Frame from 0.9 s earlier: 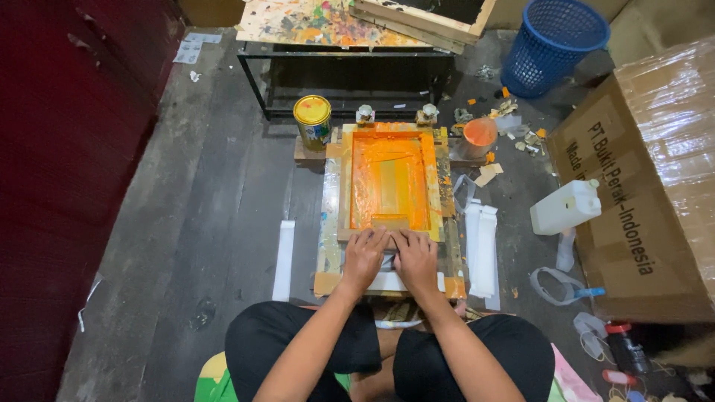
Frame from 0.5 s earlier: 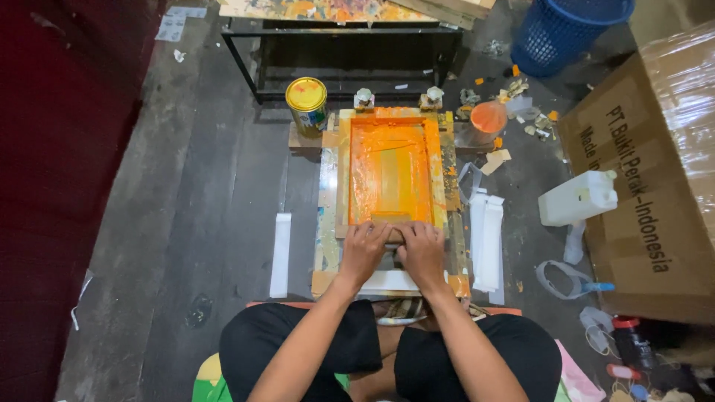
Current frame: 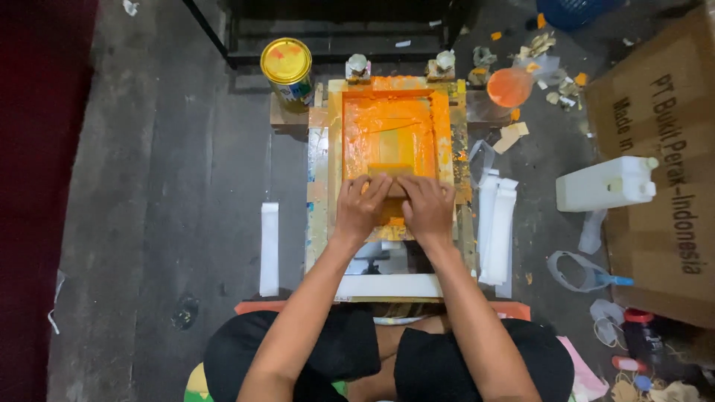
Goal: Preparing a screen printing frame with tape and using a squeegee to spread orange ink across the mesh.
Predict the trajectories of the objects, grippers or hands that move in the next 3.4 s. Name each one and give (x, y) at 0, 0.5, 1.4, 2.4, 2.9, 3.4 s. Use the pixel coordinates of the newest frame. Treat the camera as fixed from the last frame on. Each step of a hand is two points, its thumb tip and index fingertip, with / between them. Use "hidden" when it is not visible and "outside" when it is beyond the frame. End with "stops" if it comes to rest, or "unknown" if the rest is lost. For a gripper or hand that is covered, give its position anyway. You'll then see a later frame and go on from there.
wooden-handled squeegee: (393, 184) (390, 159) (393, 214) (397, 236) (395, 231) (404, 241)
wooden screen printing frame with orange ink: (391, 159) (391, 159) (391, 159) (391, 159) (391, 159) (406, 163)
left hand: (380, 187)/(392, 178) (383, 165)/(389, 155) (383, 227)/(387, 219) (390, 256)/(398, 246) (380, 266)/(383, 243) (360, 238)/(360, 223)
right hand: (407, 200)/(398, 179) (402, 174)/(396, 154) (408, 229)/(397, 213) (407, 257)/(401, 235) (408, 251)/(402, 231) (420, 256)/(416, 240)

